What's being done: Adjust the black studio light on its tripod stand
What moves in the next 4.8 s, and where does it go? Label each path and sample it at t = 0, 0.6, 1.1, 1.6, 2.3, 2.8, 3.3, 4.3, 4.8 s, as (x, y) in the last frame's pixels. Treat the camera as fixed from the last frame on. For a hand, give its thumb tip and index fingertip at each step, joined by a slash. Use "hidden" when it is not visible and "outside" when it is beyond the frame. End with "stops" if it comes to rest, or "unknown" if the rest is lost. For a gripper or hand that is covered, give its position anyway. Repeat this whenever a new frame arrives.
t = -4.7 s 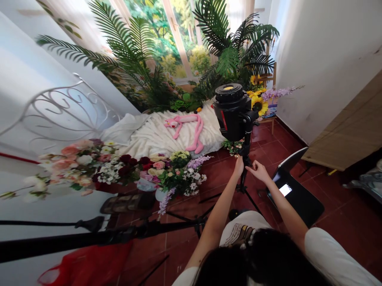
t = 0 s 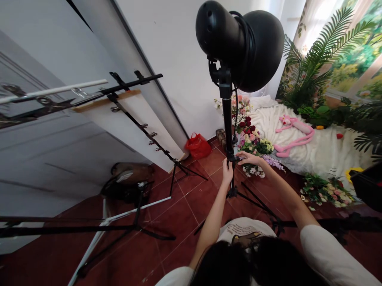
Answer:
black dome-reflector studio light on tripod stand: (232, 68) (228, 54) (224, 59) (222, 59) (224, 60) (225, 61) (226, 59) (227, 59) (262, 142)
left hand: (230, 161)/(231, 158) (229, 161)/(229, 158) (229, 159)/(231, 159) (230, 158)/(231, 160) (230, 158)/(232, 159) (230, 159)/(232, 159) (230, 158)/(233, 160) (232, 176)/(229, 174) (302, 202)/(303, 202)
right hand: (238, 165)/(237, 156) (220, 153)/(225, 153) (220, 142)/(223, 141) (235, 158)/(233, 157) unknown

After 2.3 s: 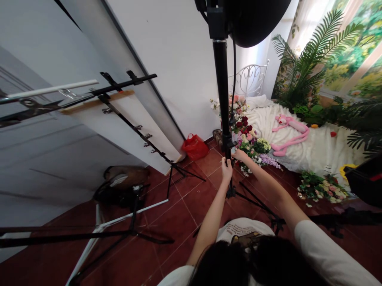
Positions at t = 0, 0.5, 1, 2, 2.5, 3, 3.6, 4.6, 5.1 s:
black red-striped LED light on tripod stand: (366, 181) (366, 181) (366, 181) (366, 181) (366, 181) outside outside outside outside
black dome-reflector studio light on tripod stand: (221, 60) (221, 61) (223, 59) (224, 59) (264, 143) stops
left hand: (228, 158)/(230, 159) (228, 159)/(230, 159) (229, 158)/(231, 160) (231, 176)/(228, 174) (300, 199)/(301, 199) (335, 213)/(336, 216) (335, 214)/(337, 215) (336, 219)/(336, 214) (339, 218)/(338, 216)

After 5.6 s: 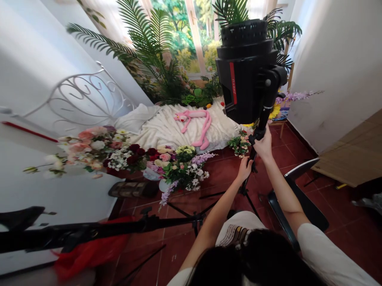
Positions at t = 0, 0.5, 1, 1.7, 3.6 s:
black red-striped LED light on tripod stand: (249, 79) (250, 80) (250, 82) (250, 83) (246, 167)
left hand: (252, 159)/(252, 160) (251, 159)/(252, 160) (251, 159)/(253, 160) (252, 160)/(253, 160) (141, 234)/(137, 232)
right hand: (247, 131)/(254, 125) (252, 173)/(260, 170) (256, 166)/(258, 177) (253, 171)/(257, 175) (182, 203)/(191, 202)

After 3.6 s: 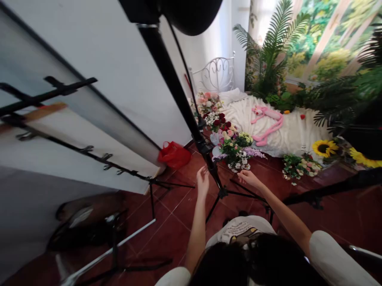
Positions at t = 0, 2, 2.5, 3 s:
black dome-reflector studio light on tripod stand: (160, 52) (175, 51) stops
left hand: (207, 170)/(205, 168) (207, 160)/(213, 160) stops

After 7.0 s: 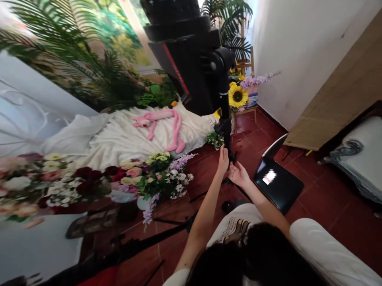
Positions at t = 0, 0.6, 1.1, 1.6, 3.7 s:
black red-striped LED light on tripod stand: (197, 68) (201, 72) (201, 72) (200, 70) (207, 108)
right hand: (235, 162)/(231, 163) (235, 157)/(240, 164) (232, 159)/(239, 162) (223, 141)/(233, 126) (230, 163)/(238, 163)

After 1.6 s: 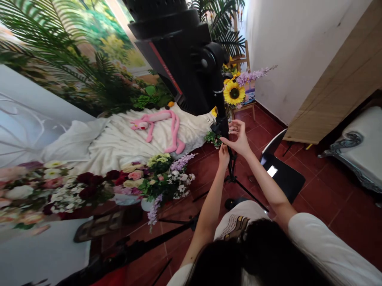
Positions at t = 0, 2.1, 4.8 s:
black red-striped LED light on tripod stand: (188, 68) (199, 107) (148, 149)
left hand: (226, 143)/(228, 142) (223, 144)/(231, 143) (118, 255)/(110, 254)
right hand: (221, 140)/(230, 124) (230, 161)/(238, 160) (152, 215)/(165, 213)

